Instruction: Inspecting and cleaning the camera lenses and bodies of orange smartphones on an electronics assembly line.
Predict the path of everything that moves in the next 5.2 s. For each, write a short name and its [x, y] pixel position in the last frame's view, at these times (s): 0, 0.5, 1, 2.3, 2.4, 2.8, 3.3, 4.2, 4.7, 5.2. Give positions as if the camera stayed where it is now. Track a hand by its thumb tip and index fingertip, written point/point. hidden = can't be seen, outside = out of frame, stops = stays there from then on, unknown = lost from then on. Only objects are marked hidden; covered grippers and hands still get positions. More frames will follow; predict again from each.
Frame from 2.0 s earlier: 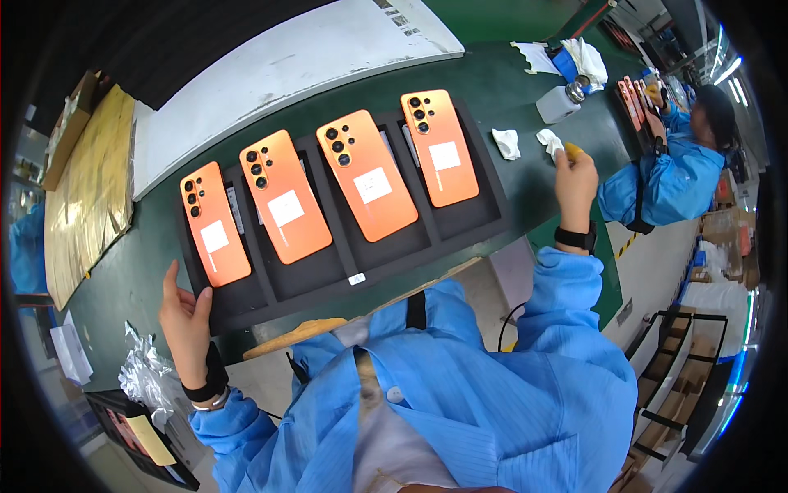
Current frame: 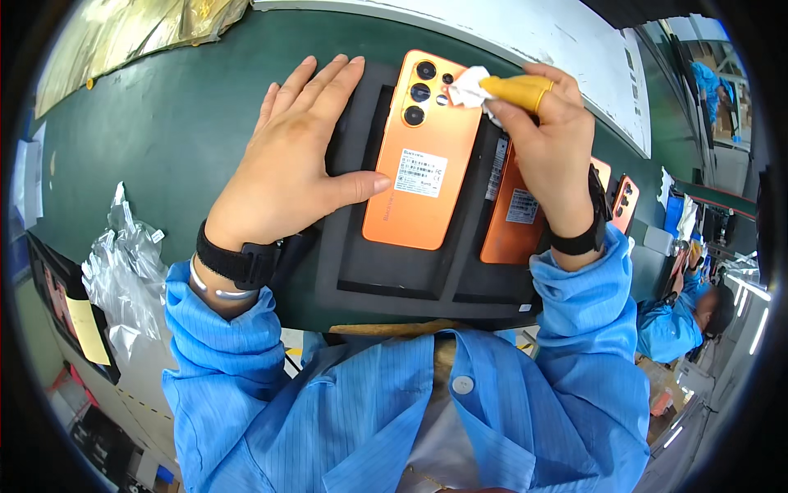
small white cleaning wipe: [469, 88] [461, 74] [463, 79] [566, 130] [558, 126] [536, 184] [510, 237] [594, 180] [593, 151] [562, 263]
right hand: [491, 101]/[491, 82] [488, 95]/[485, 84] [489, 107]/[489, 91] [569, 138]/[571, 123] [558, 130]/[560, 117] [542, 183]/[540, 173] [515, 234]/[513, 225] [592, 181]/[591, 170] [591, 150]/[591, 140] [558, 267]/[558, 261]

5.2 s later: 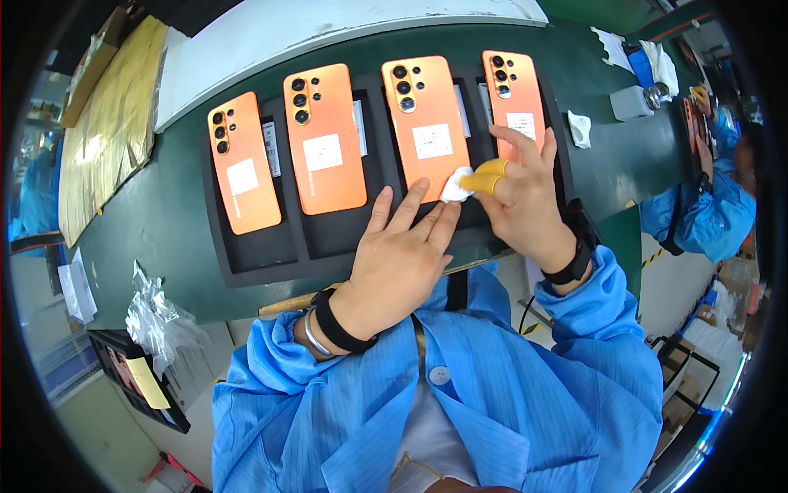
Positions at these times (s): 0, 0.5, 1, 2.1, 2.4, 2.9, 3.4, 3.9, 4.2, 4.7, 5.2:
small white cleaning wipe: [457, 185] [549, 151] [511, 60] [580, 146] [605, 140] [615, 150] stops
small white cleaning wipe: [579, 129] [579, 129] [579, 129] [579, 129] [579, 129] [580, 124] [470, 170] [381, 230] [375, 237] [434, 237] [536, 79]
left hand: [441, 259]/[454, 205] [482, 269]/[503, 219] [497, 255]/[516, 201] [494, 240]/[514, 195] [492, 240]/[511, 196] [500, 242]/[515, 198] [459, 169]/[472, 174] [375, 221]/[382, 190] [364, 226]/[359, 178] [416, 212]/[406, 153] [507, 249]/[529, 191]
right hand: [480, 193]/[469, 186] [560, 163]/[560, 149] [529, 69]/[527, 61] [590, 163]/[595, 151] [613, 152]/[620, 146] [575, 130]/[581, 127] [473, 204]/[475, 182] [384, 234]/[379, 200] [389, 228]/[381, 207] [440, 249]/[426, 222] [546, 97]/[536, 77]

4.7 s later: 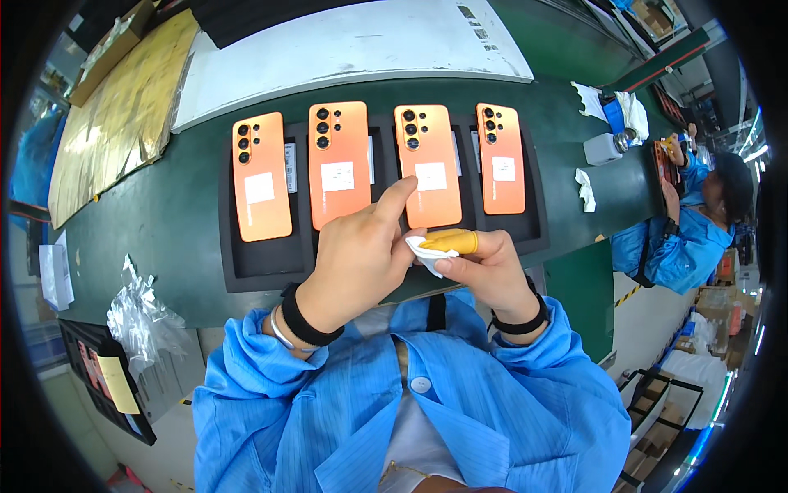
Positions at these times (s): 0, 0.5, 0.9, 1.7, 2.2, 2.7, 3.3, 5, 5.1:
small white cleaning wipe: [430, 253] [518, 128] [492, 121] [511, 121] [501, 129] stops
left hand: [413, 234]/[409, 182] [488, 273]/[508, 222] [475, 276]/[493, 233] [472, 139]/[479, 137] [317, 81]/[340, 73] [431, 229]/[489, 240] [412, 226]/[409, 214] [393, 199]/[384, 188] [375, 190]/[372, 176]
right hand: [433, 265]/[421, 242] [525, 144]/[518, 127] [508, 142]/[497, 125] [522, 138]/[516, 121] [395, 273]/[386, 252] [364, 301]/[348, 258] [528, 172]/[523, 159] [305, 240]/[261, 208] [251, 288]/[213, 270]

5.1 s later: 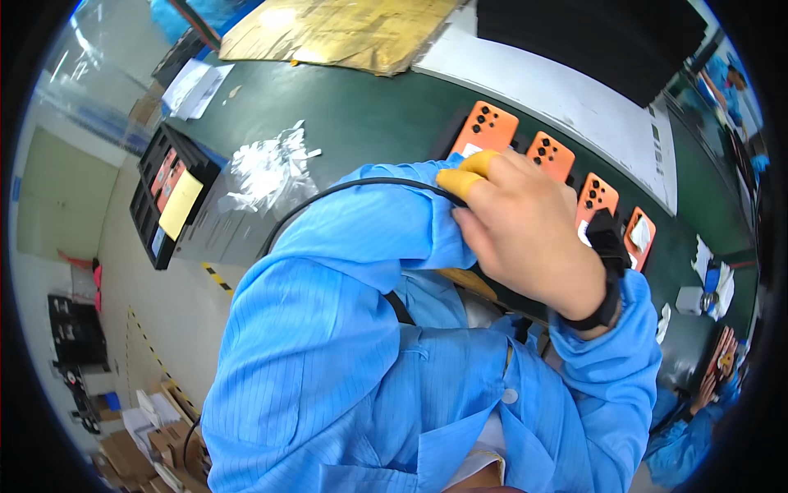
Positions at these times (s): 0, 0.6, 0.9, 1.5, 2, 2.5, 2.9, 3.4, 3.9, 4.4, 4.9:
left hand: [543, 217]/[546, 207] [529, 194]/[531, 188] [531, 177]/[536, 167] [482, 199]/[482, 192] [487, 205]/[492, 196] [481, 207]/[487, 200] [489, 211]/[501, 204] [485, 172]/[494, 170] [568, 212]/[568, 207] [572, 257]/[599, 229] [593, 298]/[616, 263]
right hand: [468, 210]/[455, 177] [353, 200]/[330, 170] [206, 407]/[210, 384] [522, 272]/[518, 244] [567, 445]/[544, 302] [246, 382]/[213, 318] [243, 453]/[236, 428] [464, 406]/[439, 366] [377, 427]/[354, 390] [581, 287]/[599, 264] [641, 254]/[649, 245]

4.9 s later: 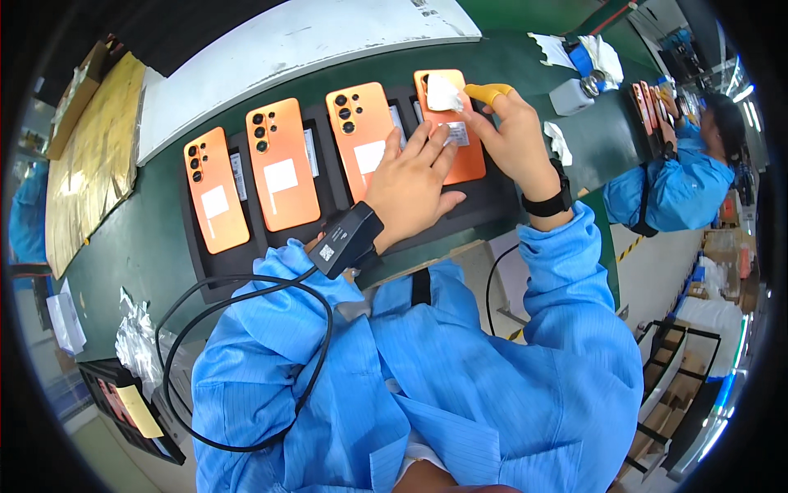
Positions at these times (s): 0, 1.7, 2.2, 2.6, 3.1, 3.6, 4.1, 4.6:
small white cleaning wipe: [443, 94] [447, 83] [430, 94] [439, 112] [427, 85] [437, 77] [460, 108] [378, 93]
left hand: [454, 194]/[449, 142] [458, 204]/[455, 152] [462, 205]/[461, 150] [463, 205]/[460, 150] [460, 209]/[455, 156] [460, 207]/[455, 155] [464, 208]/[459, 156] [437, 217]/[436, 163]
right hand: [468, 112]/[471, 94] [464, 102]/[448, 90] [458, 115]/[440, 102] [463, 124]/[445, 115] [454, 99]/[436, 89] [461, 91]/[442, 82] [473, 125]/[458, 103] [403, 102]/[385, 92]

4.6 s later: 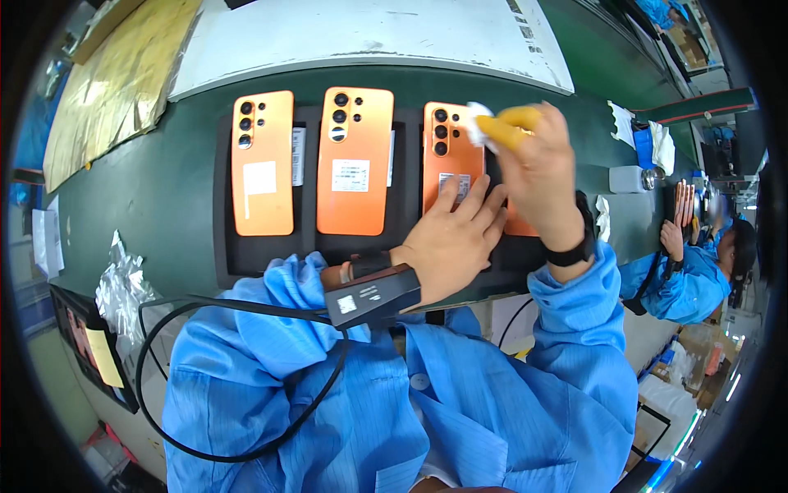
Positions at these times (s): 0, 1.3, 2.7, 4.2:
small white cleaning wipe: [478, 123] [441, 155] [437, 133] [465, 127]
left hand: [483, 259]/[500, 207] [457, 257]/[482, 221] [458, 251]/[478, 222] [456, 249]/[482, 220]
right hand: [498, 141]/[485, 125] [467, 173]/[447, 153] [467, 145]/[449, 138] [478, 136]/[474, 127]

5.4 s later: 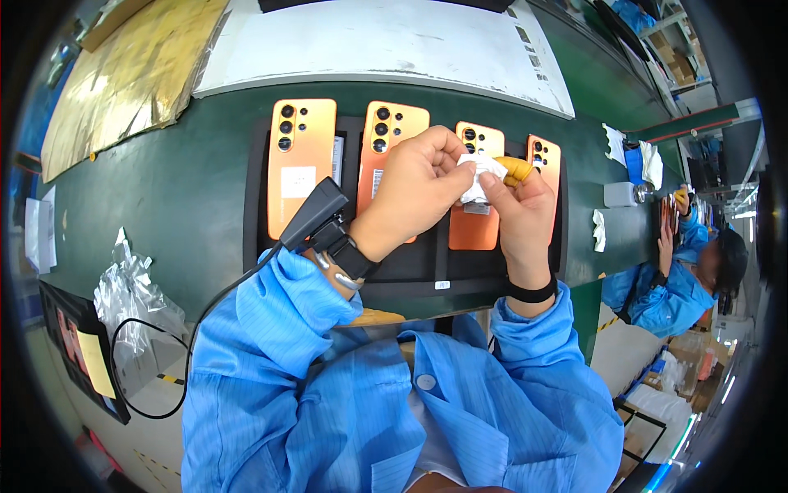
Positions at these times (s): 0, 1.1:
small white cleaning wipe: [480, 176] [386, 137]
left hand: [470, 166]/[465, 161] [420, 283]/[414, 227]
right hand: [481, 180]/[483, 160] [390, 198]/[383, 143]

